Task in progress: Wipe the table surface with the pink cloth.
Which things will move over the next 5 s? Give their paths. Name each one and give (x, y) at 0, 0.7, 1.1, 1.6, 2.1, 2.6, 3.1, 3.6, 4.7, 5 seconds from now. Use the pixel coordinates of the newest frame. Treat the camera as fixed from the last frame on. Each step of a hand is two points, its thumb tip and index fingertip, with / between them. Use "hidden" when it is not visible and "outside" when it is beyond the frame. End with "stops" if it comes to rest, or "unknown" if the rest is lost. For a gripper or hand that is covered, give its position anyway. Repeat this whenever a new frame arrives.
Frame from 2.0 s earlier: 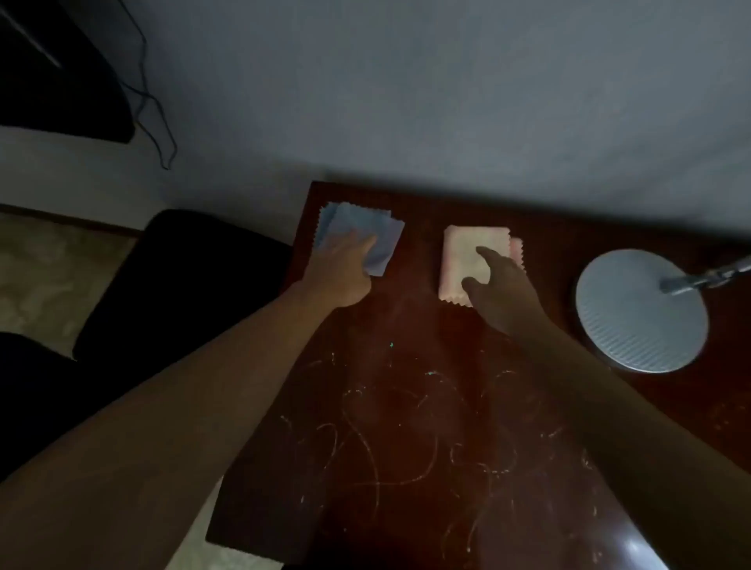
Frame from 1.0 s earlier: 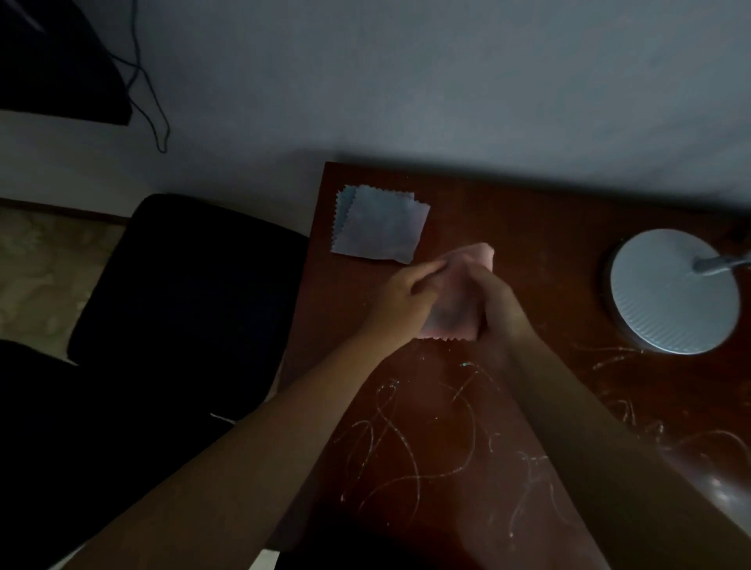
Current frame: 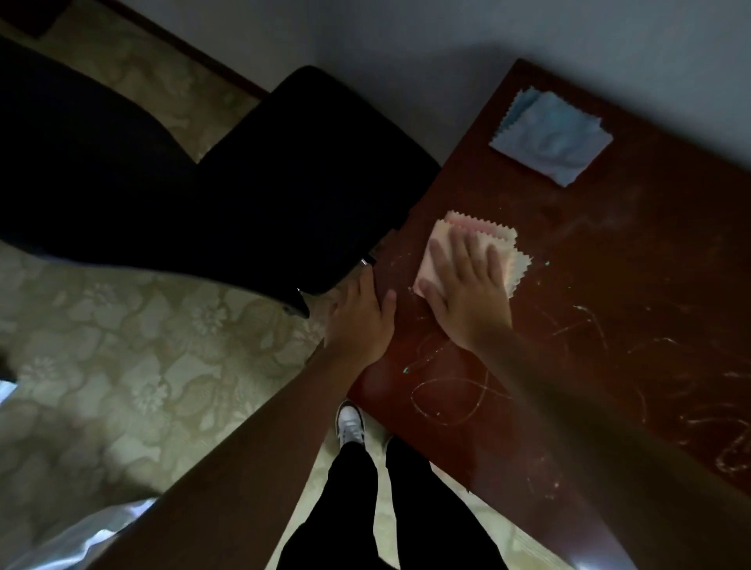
pink cloth: (472, 257) (465, 251) (440, 295) (443, 274) (552, 271) (537, 227) (511, 233) (567, 280) (556, 323) (548, 281)
left hand: (391, 291)/(367, 263) (378, 274)/(374, 254) (389, 277)/(377, 252) (396, 282)/(377, 252) (410, 301)/(408, 264) (407, 298)/(400, 263) stops
right hand: (428, 282)/(439, 242) (430, 264)/(439, 227) (402, 319)/(402, 281) (401, 290)/(409, 257) (519, 259)/(538, 235) (502, 221)/(511, 197) (476, 233)/(482, 208) (532, 270)/(543, 251) (521, 315)/(526, 295) (513, 272)/(524, 252)

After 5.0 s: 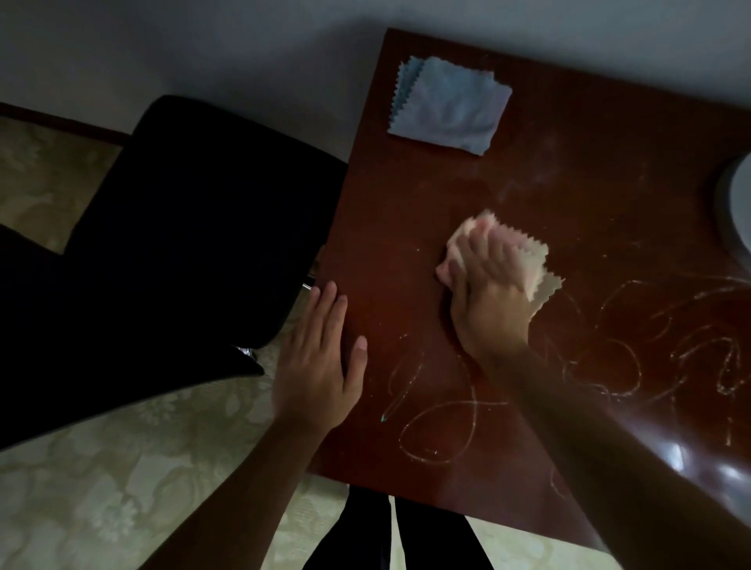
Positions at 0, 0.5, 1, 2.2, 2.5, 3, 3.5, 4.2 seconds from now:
pink cloth: (499, 263) (466, 318) (446, 366) (457, 294) (454, 240) (409, 341) (375, 300) (341, 434)
left hand: (358, 336)/(335, 299) (358, 336)/(336, 299) (355, 333)/(336, 300) (357, 336)/(338, 301) (340, 331)/(340, 301) (293, 377)/(285, 344) (286, 380)/(289, 350) (275, 391)/(298, 398)
right hand: (460, 266)/(464, 238) (431, 329)/(426, 294) (413, 386)/(399, 350) (424, 303)/(416, 270) (417, 241)/(425, 208) (372, 356)/(361, 321) (339, 313)/(338, 274) (316, 463)/(295, 436)

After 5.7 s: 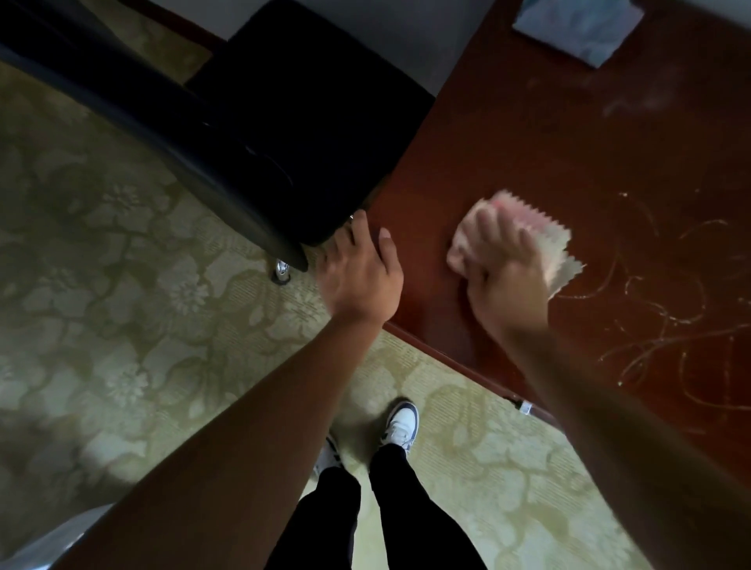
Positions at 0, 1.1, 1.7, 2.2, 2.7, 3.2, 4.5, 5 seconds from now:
pink cloth: (514, 244) (558, 324) (674, 270) (703, 212) (718, 164) outside (659, 159) (624, 148)
left hand: (382, 235)/(358, 221) (497, 268)/(505, 233) (574, 221)/(570, 188) (583, 212)/(564, 185) (577, 214)/(561, 186) (611, 171)/(608, 150) (611, 142)/(588, 133) (536, 138)/(518, 136)
right hand: (473, 254)/(467, 226) (511, 332)/(503, 297) (633, 278)/(624, 241) (656, 217)/(650, 184) (672, 164)/(678, 131) (748, 153)/outside (621, 186)/(599, 159) (587, 158)/(563, 143)

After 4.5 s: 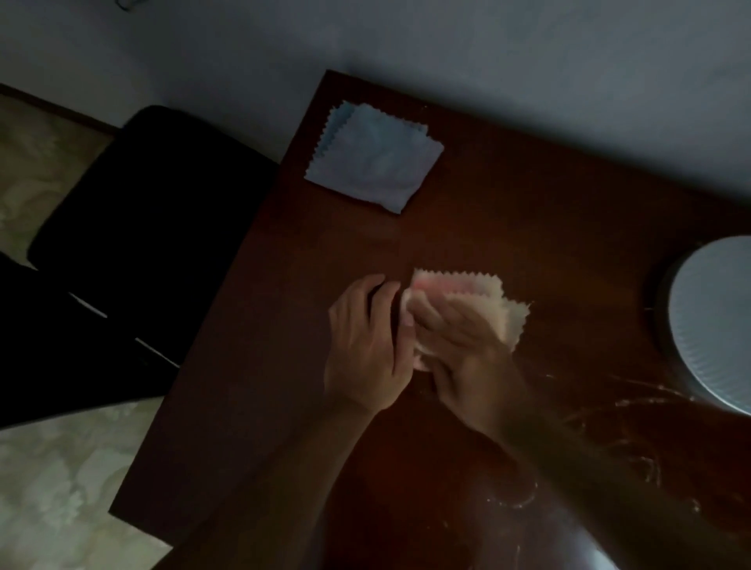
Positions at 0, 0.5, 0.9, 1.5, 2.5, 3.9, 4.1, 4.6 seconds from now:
pink cloth: (462, 320) (418, 317) (405, 374) (555, 305) (501, 342) (592, 298) (530, 421) (554, 411)
left hand: (405, 310)/(393, 288) (314, 324)/(311, 307) (322, 338)/(322, 323) (384, 364)/(388, 349) (395, 350)/(408, 331) (437, 415)/(446, 390) (440, 445)/(445, 416) (451, 474)/(454, 441)
right hand: (425, 355)/(404, 320) (377, 336)/(365, 305) (370, 407)/(350, 371) (522, 312)/(515, 279) (461, 356)/(453, 331) (546, 300)/(546, 273) (492, 432)/(477, 399) (520, 420)/(499, 385)

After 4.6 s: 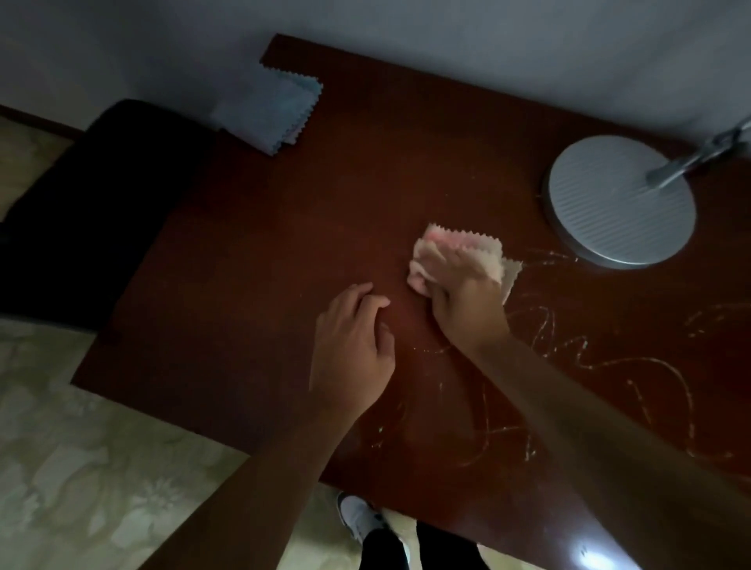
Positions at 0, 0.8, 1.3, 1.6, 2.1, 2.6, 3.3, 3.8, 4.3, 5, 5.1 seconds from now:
pink cloth: (461, 266) (477, 120) (477, 136) (525, 96) (485, 94) (464, 189) (464, 199) (433, 231) (391, 232) (418, 343) (433, 341)
left hand: (380, 326)/(383, 302) (404, 235)/(393, 221) (407, 234)/(393, 222) (407, 235)/(392, 222) (415, 231)/(397, 221) (389, 253)/(387, 234) (353, 291)/(346, 268) (304, 327)/(284, 292) (295, 344)/(274, 307) (307, 351)/(295, 311) (347, 349)/(339, 310)
right hand: (434, 273)/(420, 257) (446, 133)/(437, 137) (460, 151)/(445, 139) (489, 71)/(493, 76) (459, 90)/(455, 86) (443, 217)/(422, 191) (459, 238)/(437, 217) (422, 274)/(397, 254) (372, 264)/(357, 241) (398, 390)/(376, 355) (425, 382)/(397, 352)

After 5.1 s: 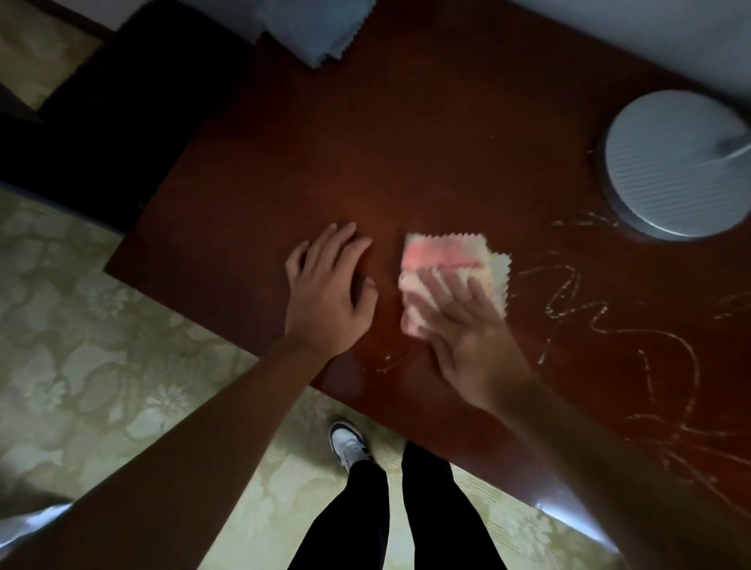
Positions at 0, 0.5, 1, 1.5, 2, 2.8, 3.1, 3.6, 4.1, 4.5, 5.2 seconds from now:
pink cloth: (452, 284) (537, 246) (535, 185) (549, 109) (514, 96) (409, 183) (313, 225) (256, 226) (367, 271) (391, 262) (446, 291)
left hand: (365, 279)/(362, 240) (416, 274)/(409, 233) (429, 231)/(418, 201) (428, 224)/(416, 202) (429, 229)/(419, 203) (255, 277)/(250, 249) (252, 274)/(246, 246) (219, 260)/(212, 235) (272, 283)/(267, 259) (288, 287)/(291, 267) (287, 312)/(294, 272)
right hand: (437, 322)/(414, 290) (513, 288)/(495, 256) (509, 224)/(487, 195) (514, 139)/(505, 118) (475, 116)/(472, 99) (378, 216)/(379, 187) (295, 269)/(282, 238) (236, 279)/(219, 246) (343, 315)/(329, 283) (357, 304)/(343, 267) (421, 331)/(414, 298)

